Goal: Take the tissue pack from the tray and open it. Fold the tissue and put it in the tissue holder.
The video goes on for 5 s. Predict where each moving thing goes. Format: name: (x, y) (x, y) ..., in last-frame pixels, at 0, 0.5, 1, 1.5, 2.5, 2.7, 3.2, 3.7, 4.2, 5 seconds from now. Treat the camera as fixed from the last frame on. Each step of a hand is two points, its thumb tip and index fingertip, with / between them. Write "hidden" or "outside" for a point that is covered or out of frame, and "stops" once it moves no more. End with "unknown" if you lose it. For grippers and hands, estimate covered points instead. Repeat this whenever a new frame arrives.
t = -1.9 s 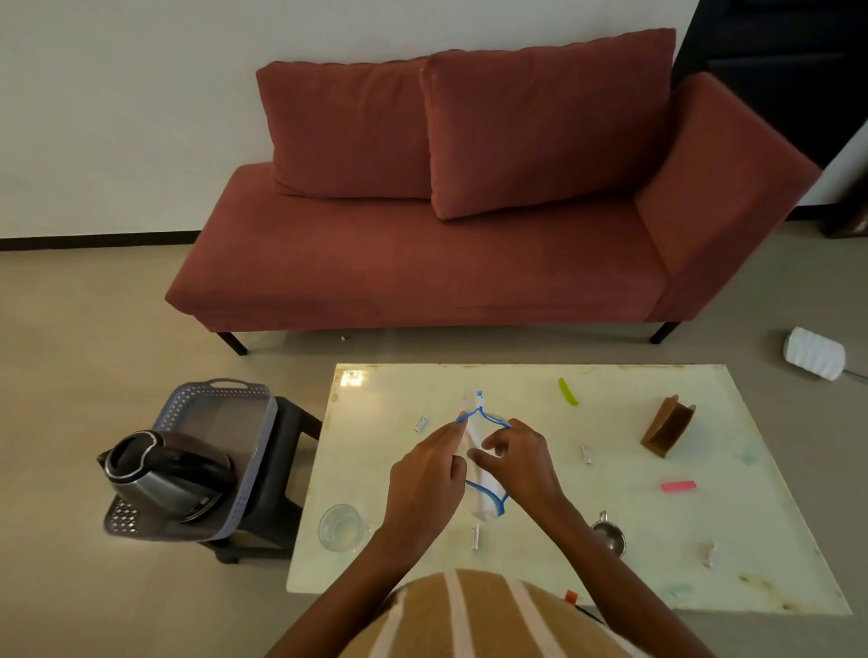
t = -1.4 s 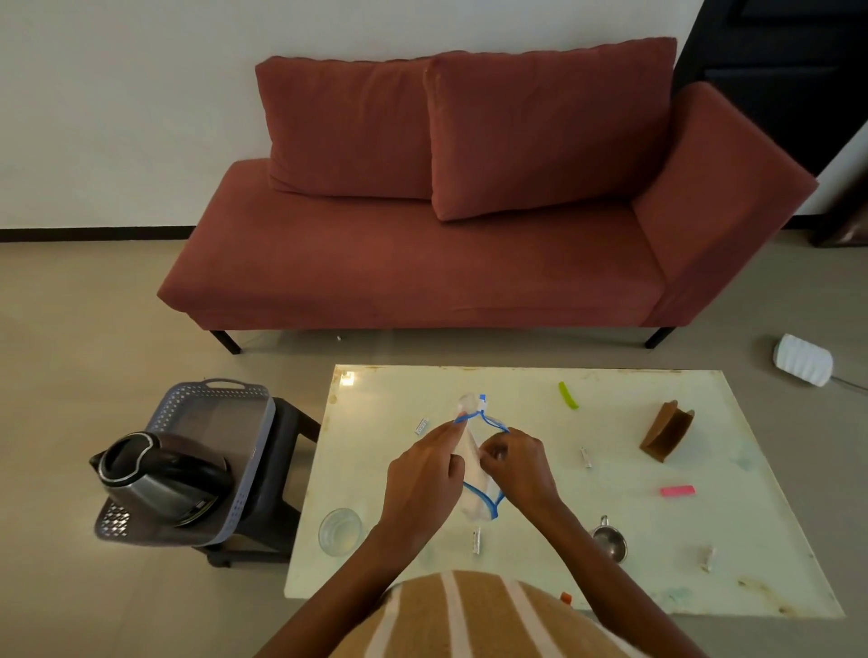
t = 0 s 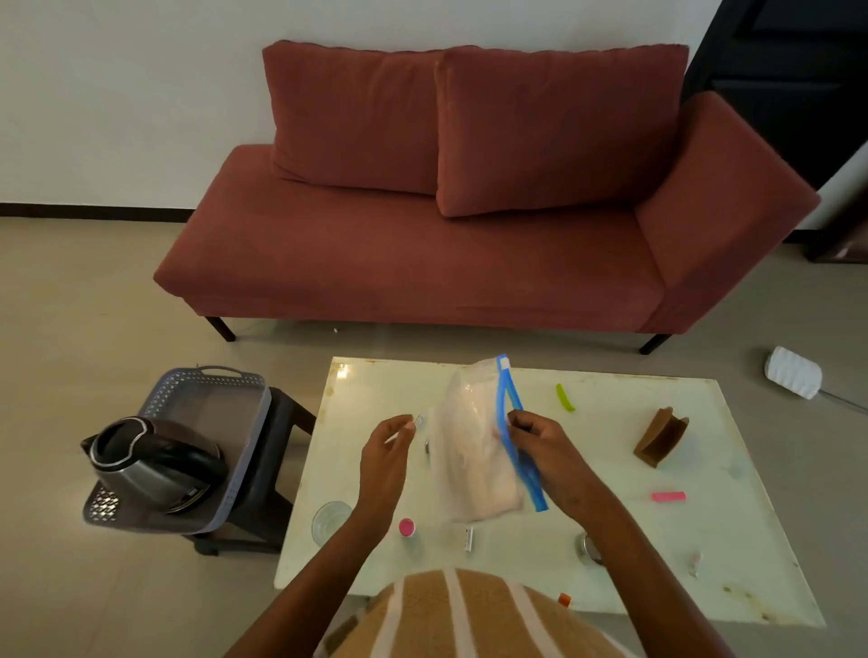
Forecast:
clear zip bag with blue seal: (477, 440) (470, 427) (442, 422) (393, 403) (364, 438) stops
stack of white tissues: (477, 448) (473, 437) (516, 419) (547, 388) (465, 456) (458, 448) (446, 424) (463, 459) (465, 454) (471, 452)
left hand: (413, 420)/(413, 413) (406, 420)/(406, 415) (380, 417)/(376, 412) (334, 407)/(329, 408) (358, 457)/(352, 466) (354, 456)/(357, 463) (415, 405)/(419, 406) (439, 446)/(442, 429) (452, 429)/(459, 426) (436, 402)/(465, 410)
right hand: (496, 427)/(492, 438) (521, 405)/(516, 406) (559, 388)/(554, 384) (591, 373)/(577, 368) (481, 440)/(476, 437) (471, 433)/(466, 429) (484, 406)/(476, 393) (484, 466)/(493, 430) (460, 446)/(478, 412) (477, 433)/(472, 421)

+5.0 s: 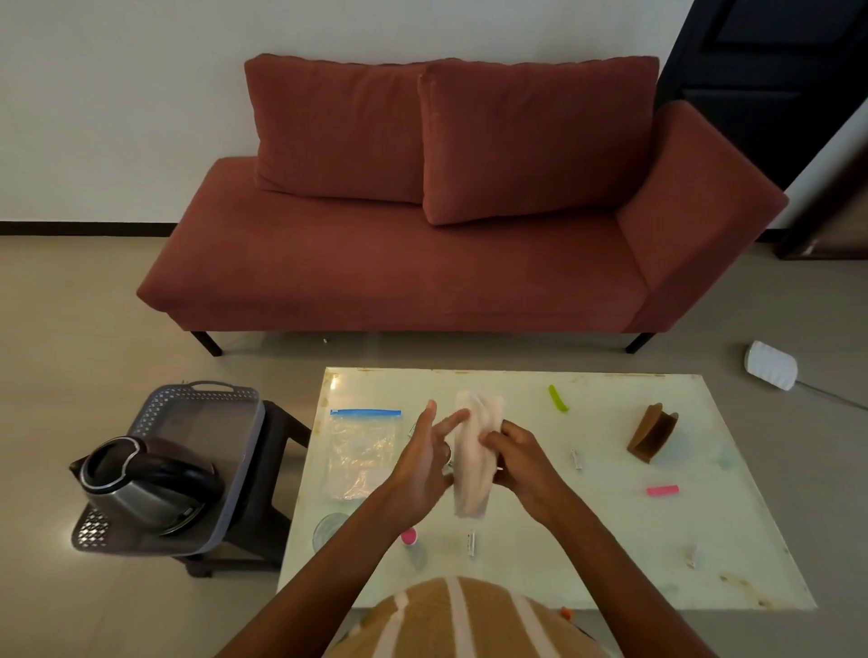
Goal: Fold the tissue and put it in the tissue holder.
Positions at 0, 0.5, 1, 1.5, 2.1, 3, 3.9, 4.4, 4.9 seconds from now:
stack of white tissues: (475, 454) (472, 444) (460, 446) (509, 468) (680, 423) (662, 424) (554, 388) (542, 393) (539, 393)
brown wooden tissue holder: (652, 433) (652, 433) (652, 433) (652, 433) (652, 433) (653, 426) (545, 398) (536, 405) (532, 403)
left hand: (439, 406)/(467, 413) (450, 422)/(454, 420) (449, 455)/(440, 398) (497, 481)/(492, 422) (616, 456)/(620, 452) (611, 441)/(620, 435) (502, 453)/(513, 442) (414, 474)/(406, 456) (370, 524)/(325, 513)
right hand: (480, 435)/(474, 424) (474, 425)/(476, 424) (452, 451)/(459, 439) (512, 468)/(513, 463) (681, 423)/(681, 428) (644, 416)/(675, 432) (542, 397)/(561, 394) (534, 406)/(552, 401) (530, 405)/(550, 400)

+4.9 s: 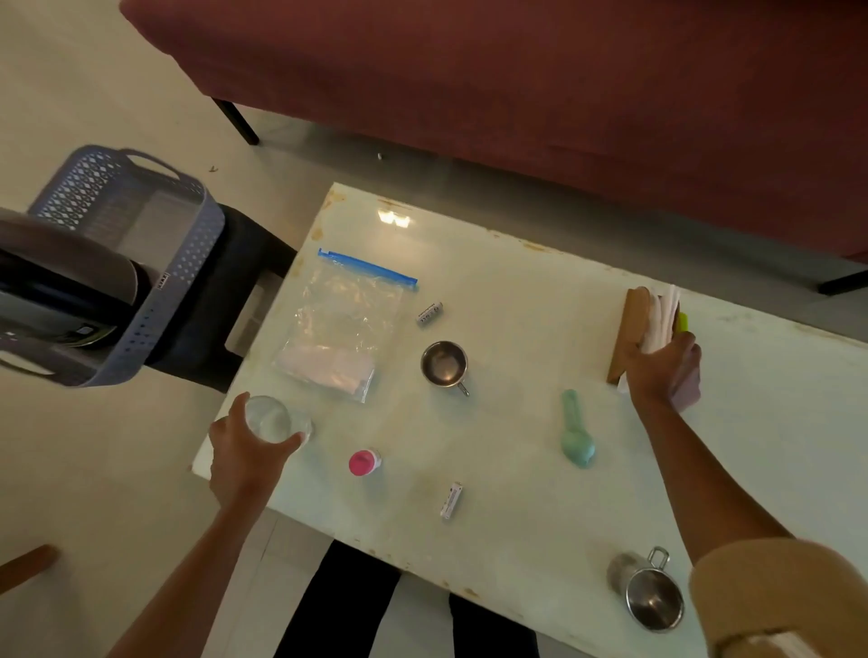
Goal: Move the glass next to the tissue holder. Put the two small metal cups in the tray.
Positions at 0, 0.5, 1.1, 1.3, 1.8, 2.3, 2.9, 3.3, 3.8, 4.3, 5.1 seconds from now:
stack of white tissues: (662, 326) (664, 323) (659, 325) (659, 325) (659, 326) (664, 329) (661, 349) stops
clear drinking glass: (274, 422) (401, 308) (584, 297) (595, 296) (598, 306) stops
small steel cup with handle: (443, 365) (443, 365) (443, 365) (443, 365) (443, 365) (443, 365) (443, 365) (446, 363) (491, 407) (570, 495) (287, 463)
small steel cup with handle: (651, 596) (651, 596) (651, 596) (651, 596) (651, 596) (651, 596) (651, 596) (651, 596) (651, 596) (658, 588) (429, 490)
left hand: (308, 434)/(250, 396) (440, 331)/(385, 260) (603, 330)/(595, 257) (611, 328)/(611, 259) (613, 336)/(619, 264) (625, 328)/(584, 260) (530, 362)/(534, 323) (459, 401)/(449, 339) (497, 433)/(491, 380) (574, 528)/(574, 455) (329, 528)/(331, 361)
right hand: (634, 340)/(675, 342) (639, 339)/(672, 343) (639, 341)/(667, 344) (639, 342)/(668, 343) (637, 341)/(669, 342) (643, 342)/(674, 345) (613, 385)/(662, 378) (513, 444)/(534, 415) (543, 516)/(561, 484) (637, 593)/(653, 555) (352, 491)/(506, 397)

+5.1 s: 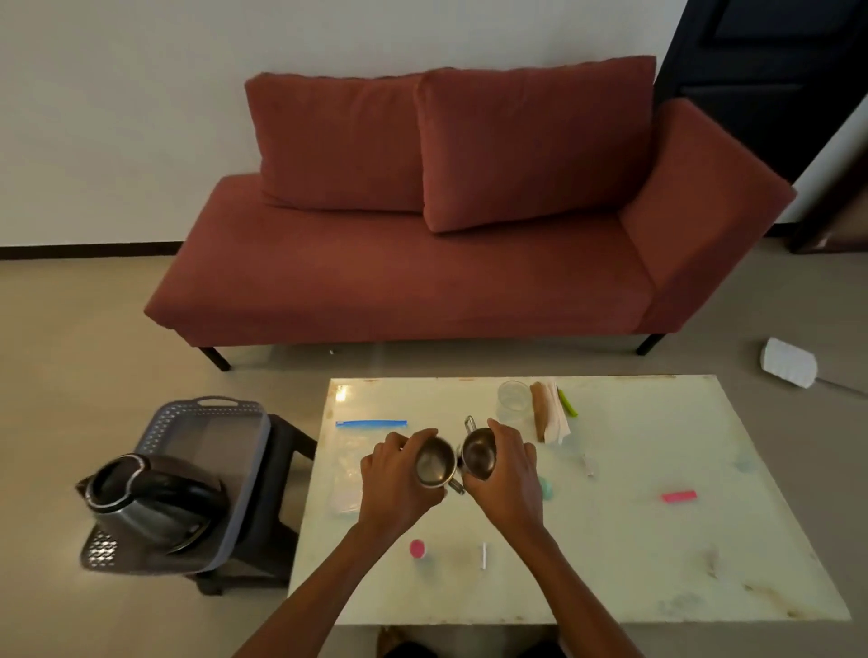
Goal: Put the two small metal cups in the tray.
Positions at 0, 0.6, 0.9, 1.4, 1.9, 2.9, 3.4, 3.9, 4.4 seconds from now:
small steel cup with handle: (434, 463) (334, 548) (267, 573) (79, 550) (45, 498) (108, 424) (111, 417) (166, 411) (231, 451)
small steel cup with handle: (479, 453) (394, 503) (337, 521) (192, 484) (183, 449) (238, 426) (243, 421) stops
left hand: (453, 482)/(433, 429) (361, 565)/(330, 498) (297, 598)/(263, 528) (96, 577)/(85, 508) (55, 523)/(55, 463) (114, 441)/(121, 398) (118, 430)/(125, 389) (146, 415)/(166, 375) (137, 407)/(154, 393)
right hand: (456, 465)/(489, 420) (377, 526)/(394, 458) (321, 547)/(340, 476) (171, 516)/(203, 454) (158, 470)/(196, 428) (235, 432)/(236, 424) (186, 415)/(182, 416) (183, 410)/(183, 406) (226, 454)/(254, 449)

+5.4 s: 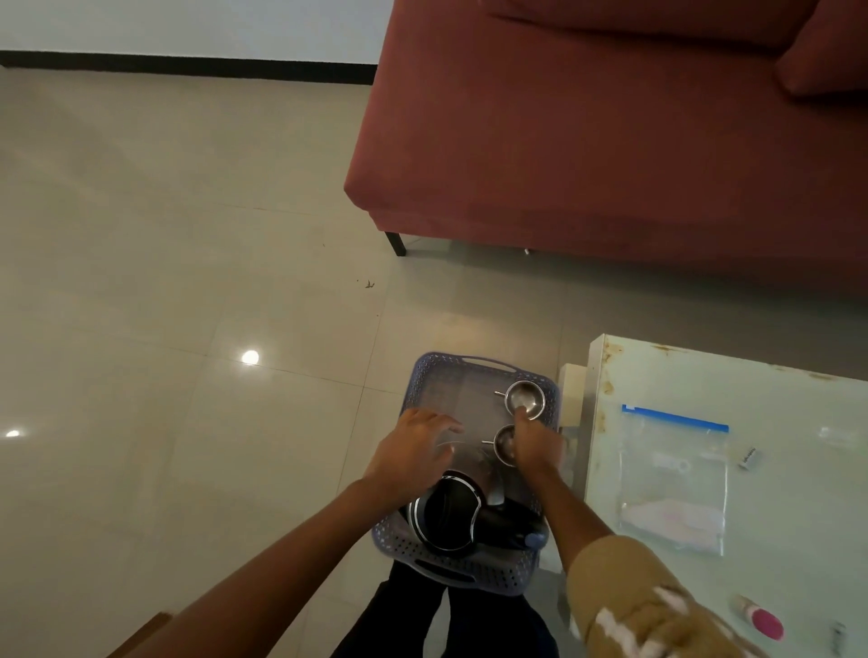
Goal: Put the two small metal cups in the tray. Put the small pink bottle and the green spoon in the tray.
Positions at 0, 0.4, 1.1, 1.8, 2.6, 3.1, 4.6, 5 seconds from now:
small bottle with pink cap: (762, 620) (762, 620) (762, 620) (762, 620) (762, 620) (766, 621) outside outside
mint green plastic spoon: outside outside outside outside outside outside outside (602, 654)
left hand: (451, 436)/(464, 417) (461, 445)/(473, 426) (482, 472)/(493, 452) outside outside (789, 629)/(769, 608) outside outside
right hand: (522, 415)/(523, 431) (524, 417)/(532, 435) (537, 428)/(534, 434) outside outside outside outside outside

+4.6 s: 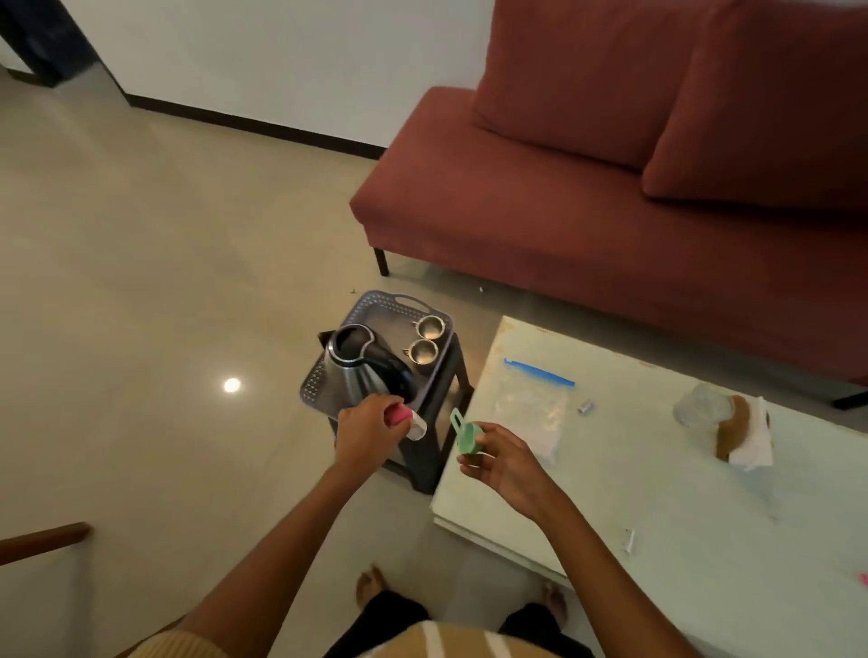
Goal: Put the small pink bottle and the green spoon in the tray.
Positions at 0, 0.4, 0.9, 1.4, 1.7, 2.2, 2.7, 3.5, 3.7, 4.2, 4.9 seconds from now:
small bottle with pink cap: (404, 419) (305, 388) (319, 328) (335, 297) (343, 296) (348, 303) (354, 301) (421, 353) (417, 372) stops
mint green plastic spoon: (465, 434) (416, 393) (431, 363) (412, 340) (406, 339) (419, 337) (413, 348) stops
left hand: (408, 419)/(400, 398) (306, 387)/(302, 372) (318, 329)/(322, 316) (337, 298)/(339, 285) (343, 294)/(348, 283) (348, 301)/(353, 290) (359, 299)/(364, 281) (386, 325)/(399, 317) (387, 331)/(398, 320) (385, 332)/(395, 328) (383, 330)/(393, 327)
right hand: (475, 437)/(467, 429) (405, 405)/(407, 388) (411, 358)/(417, 350) (399, 340)/(406, 337) (398, 331)/(404, 331) (403, 332)/(403, 337) (373, 294)/(371, 298) (422, 349)/(420, 349) (418, 368)/(418, 373) (420, 373)/(420, 377) (415, 365)/(420, 368)

